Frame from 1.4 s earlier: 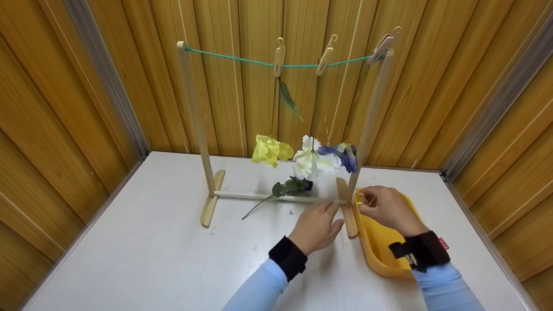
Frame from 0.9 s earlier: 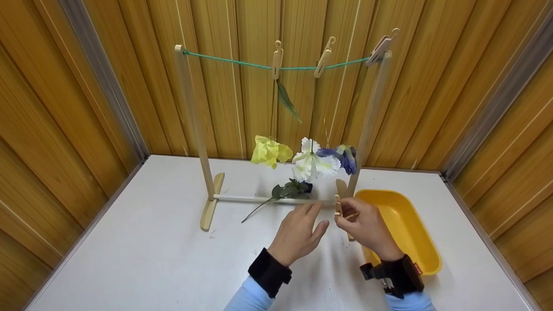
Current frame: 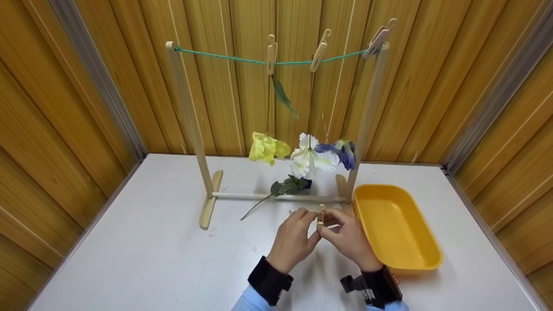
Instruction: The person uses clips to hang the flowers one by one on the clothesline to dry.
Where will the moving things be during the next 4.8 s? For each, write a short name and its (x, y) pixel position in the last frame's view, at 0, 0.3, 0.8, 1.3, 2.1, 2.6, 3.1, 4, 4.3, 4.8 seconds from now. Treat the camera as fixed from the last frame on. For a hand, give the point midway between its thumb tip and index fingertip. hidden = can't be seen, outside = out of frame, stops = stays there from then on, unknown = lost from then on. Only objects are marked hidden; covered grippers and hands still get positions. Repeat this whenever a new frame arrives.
beige clothespin with hook: (321, 216) (322, 215) (324, 215) (326, 215) (332, 214) (334, 212) stops
blue rose with leafy stem: (282, 187) (282, 187) (282, 187) (282, 187) (282, 187) (282, 188) (286, 193) (301, 222) (299, 231) (296, 235)
left hand: (325, 227) (325, 228) (327, 228) (324, 225) (276, 208) (269, 206) (267, 205) (278, 227) (275, 235) (271, 236)
right hand: (322, 223) (322, 224) (322, 224) (326, 224) (331, 224) (333, 224) stops

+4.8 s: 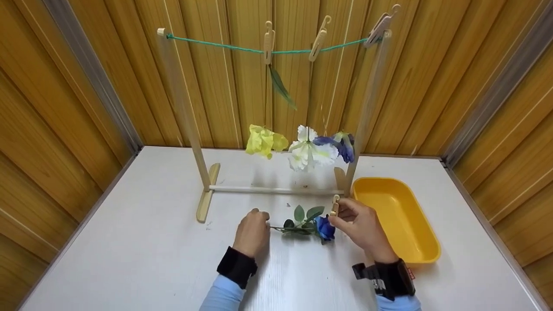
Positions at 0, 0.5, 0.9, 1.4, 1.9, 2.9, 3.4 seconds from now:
beige clothespin with hook: (335, 206) (335, 205) (334, 206) (333, 206) (332, 207) (323, 179) (310, 155)
blue rose with leafy stem: (294, 229) (293, 230) (293, 230) (285, 231) (279, 223) (264, 201) (259, 187)
left hand: (269, 230) (276, 227) (277, 230) (272, 215) (267, 202) (269, 183) (264, 162)
right hand: (334, 216) (334, 216) (333, 216) (332, 216) (331, 216) (324, 189) (310, 165)

